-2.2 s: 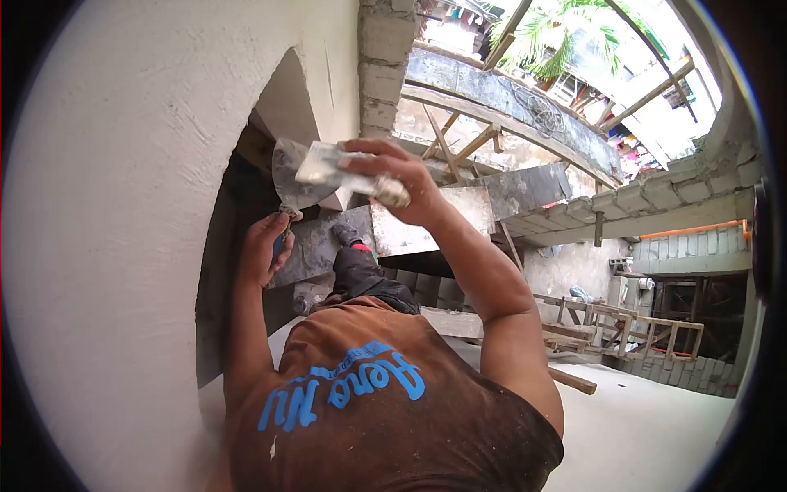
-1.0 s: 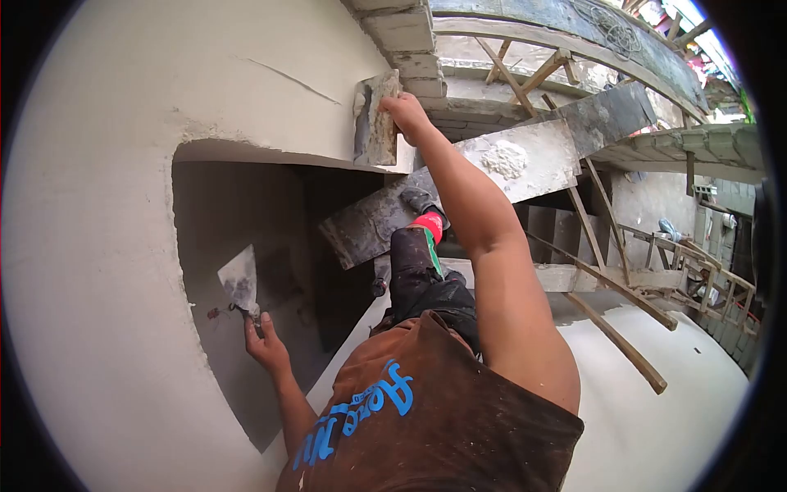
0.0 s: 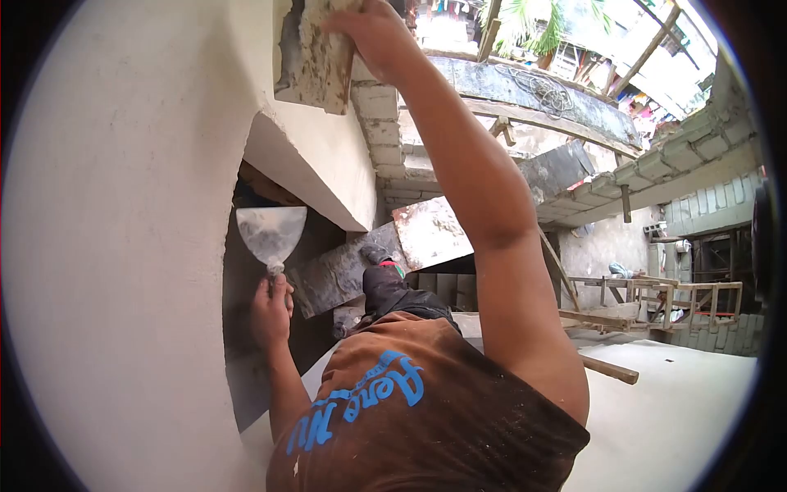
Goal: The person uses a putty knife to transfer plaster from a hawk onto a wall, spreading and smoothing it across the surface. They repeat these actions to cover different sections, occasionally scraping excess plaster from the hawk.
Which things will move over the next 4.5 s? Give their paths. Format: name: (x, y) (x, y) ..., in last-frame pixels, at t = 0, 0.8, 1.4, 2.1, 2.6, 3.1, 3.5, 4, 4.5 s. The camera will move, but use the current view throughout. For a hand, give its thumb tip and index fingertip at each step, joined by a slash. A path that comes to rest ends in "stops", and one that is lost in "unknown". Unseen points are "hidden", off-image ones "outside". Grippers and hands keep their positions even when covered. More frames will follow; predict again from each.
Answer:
wide putty knife with blue handle: (273, 244) (341, 233) (188, 266) hidden hidden hidden (217, 324) (209, 256) (198, 260)
rectangular plaster-covered hawk trowel: (316, 52) (391, 228) (380, 160) (361, 143) (335, 83) (361, 33) (329, 47) (334, 116) (327, 105)
left hand: (277, 276)/(283, 283) (328, 266)/(319, 241) (194, 291)/(202, 294) (160, 331)/(166, 316) (191, 354)/(184, 351) (202, 322)/(207, 321) (194, 307)/(203, 302) (206, 272)/(213, 268) (203, 286)/(205, 276)
right hand: (324, 32)/(323, 33) (414, 215)/(405, 206) (384, 151)/(384, 152) (364, 134)/(361, 136) (338, 67)/(335, 72) (364, 44)/(362, 34) (335, 64)/(334, 51) (341, 132)/(336, 111) (336, 124)/(333, 106)

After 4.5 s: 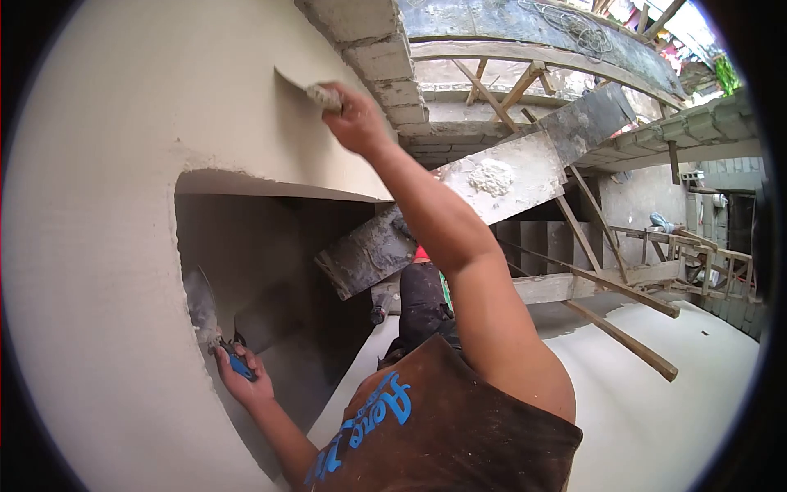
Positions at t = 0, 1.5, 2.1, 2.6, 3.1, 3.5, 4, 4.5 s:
wide putty knife with blue handle: (205, 320) (389, 317) (456, 231) (462, 204) (472, 190) (472, 193) (471, 224) (422, 220)
rectangular plaster-covered hawk trowel: (310, 91) (573, 348) (518, 310) (465, 314) (467, 313) (478, 287) (489, 233) (478, 201)
left hand: (218, 350)/(218, 332) (394, 355)/(392, 341) (448, 252)/(444, 255) (456, 213)/(453, 218) (467, 197)/(465, 200) (464, 206)/(462, 204) (447, 227)/(462, 216) (421, 244)/(416, 235)
right hand: (329, 114)/(318, 90) (578, 342)/(578, 336) (528, 311)/(525, 308) (471, 316)/(471, 314) (475, 316)/(475, 314) (487, 288)/(486, 285) (495, 235)/(492, 228) (485, 209)/(484, 196)

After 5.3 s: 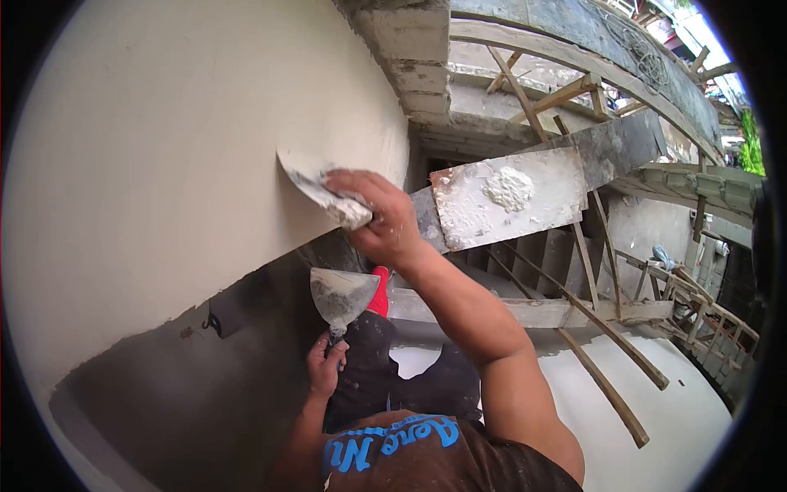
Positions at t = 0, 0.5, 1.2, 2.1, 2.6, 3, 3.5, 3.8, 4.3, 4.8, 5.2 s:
wide putty knife with blue handle: (341, 305) (411, 273) (401, 282) (324, 295) (357, 276) (414, 326) (320, 322) (309, 323) (325, 320) (306, 327) (318, 327)
rectangular plaster-covered hawk trowel: (320, 191) (487, 307) (468, 290) (228, 141) (453, 285) (469, 288) outside hidden (181, 237) outside (247, 248)
left hand: (343, 344)/(344, 333) (392, 317)/(400, 317) (369, 320)/(372, 299) (324, 336)/(312, 314) (346, 342)/(356, 326) (375, 346)/(375, 322) (319, 358)/(305, 337) (309, 362)/(293, 339) (320, 365)/(307, 340) (308, 374)/(293, 352) (320, 376)/(303, 353)
right hand: (349, 203)/(336, 179) (494, 327)/(491, 300) (494, 276)/(477, 250) (277, 172)/(244, 115) (463, 315)/(448, 298) (491, 279)/(484, 259) outside outside (226, 248)/(165, 168) outside (299, 256)/(235, 211)

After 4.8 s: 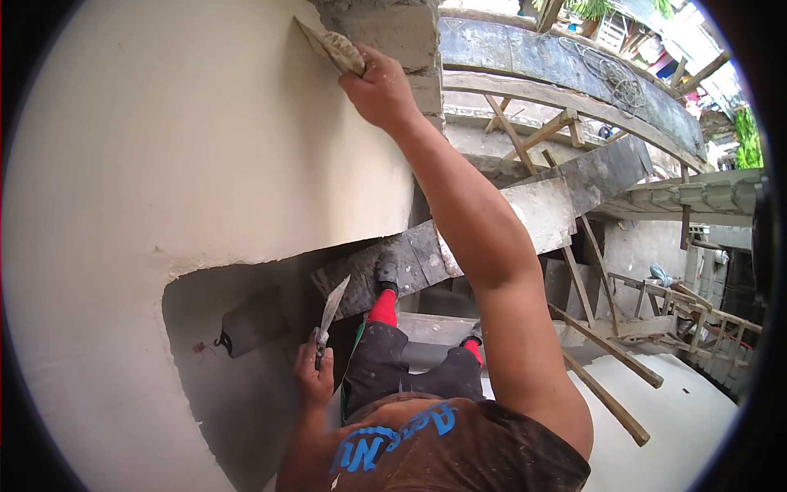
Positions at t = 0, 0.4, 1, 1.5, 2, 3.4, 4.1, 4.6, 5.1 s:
wide putty knife with blue handle: (330, 312) (340, 311) (324, 322) (347, 307) (377, 352) (311, 336) (423, 272) (439, 227) (420, 237)
rectangular plaster-covered hawk trowel: (330, 48) (317, 224) (279, 2) (391, 376) (525, 289) (135, 10) (523, 301) (467, 341) (457, 334)
left hand: (329, 351)/(318, 331) (339, 352)/(327, 332) (329, 363)/(315, 345) (354, 352)/(362, 346) (372, 416)/(375, 393) (321, 373)/(304, 354) (408, 292)/(404, 292) (429, 232)/(426, 236) (413, 242)/(405, 241)
right hand: (347, 78)/(337, 53) (343, 234)/(318, 201) (298, 40)/(293, 11) (407, 385)/(376, 377) (531, 304)/(520, 276) (153, 59)/(161, 10) (525, 308)/(533, 298) (471, 346)/(476, 340) (461, 338)/(463, 333)

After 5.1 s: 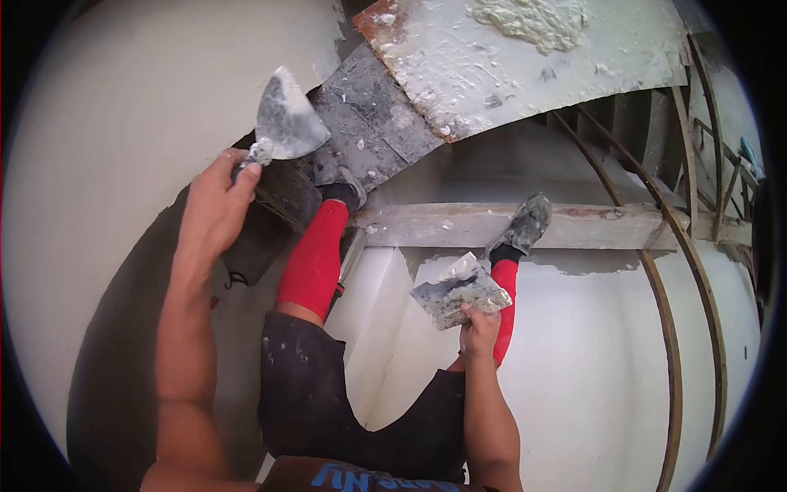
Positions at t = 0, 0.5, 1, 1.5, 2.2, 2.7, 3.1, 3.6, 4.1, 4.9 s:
wide putty knife with blue handle: (283, 127) (236, 97) (315, 67) (305, 56) (399, 199) (370, 177) (404, 256) (343, 137) (450, 43) (551, 247)
rectangular plaster-covered hawk trowel: (460, 292) (484, 301) (488, 301) (478, 292) (468, 207) (544, 242) (505, 237) (518, 283) (508, 283) (570, 266)
left hand: (255, 162)/(250, 159) (209, 113)/(202, 129) (294, 79)/(286, 92) (292, 64)/(280, 77) (343, 208)/(361, 190) (321, 221)/(326, 198) (339, 269)/(352, 256) (306, 192)/(312, 190) (422, 61)/(420, 68) (436, 235)/(477, 215)
right hand: (466, 307)/(474, 285) (486, 314)/(494, 296) (490, 316)/(500, 295) (481, 305)/(485, 288) (486, 211)/(476, 181) (559, 265)/(559, 212) (516, 261)/(501, 205) (536, 298)/(541, 257) (519, 294)/(525, 266) (580, 286)/(586, 240)

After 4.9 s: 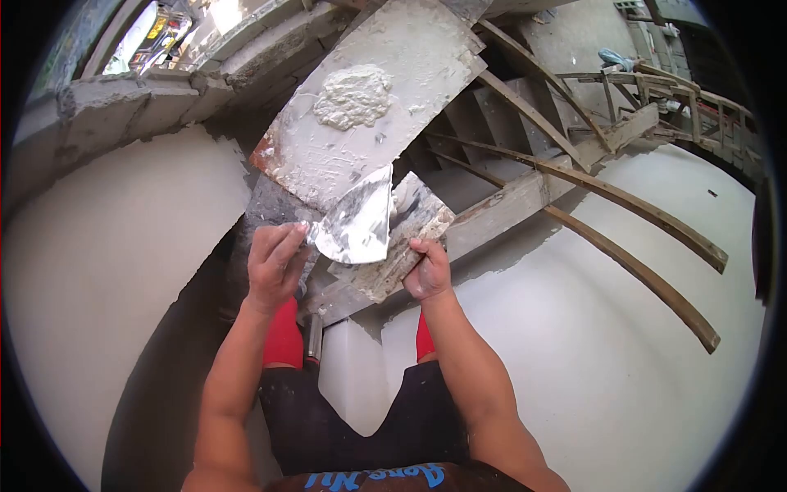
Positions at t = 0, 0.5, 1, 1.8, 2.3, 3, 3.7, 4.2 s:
wide putty knife with blue handle: (352, 225) (171, 468) hidden hidden outside outside hidden hidden
rectangular plaster-covered hawk trowel: (401, 236) outside hidden hidden hidden hidden hidden hidden
left hand: (303, 246)/(301, 224) (188, 480)/(152, 491) unknown
right hand: (413, 243)/(405, 218) outside/(553, 455) unknown

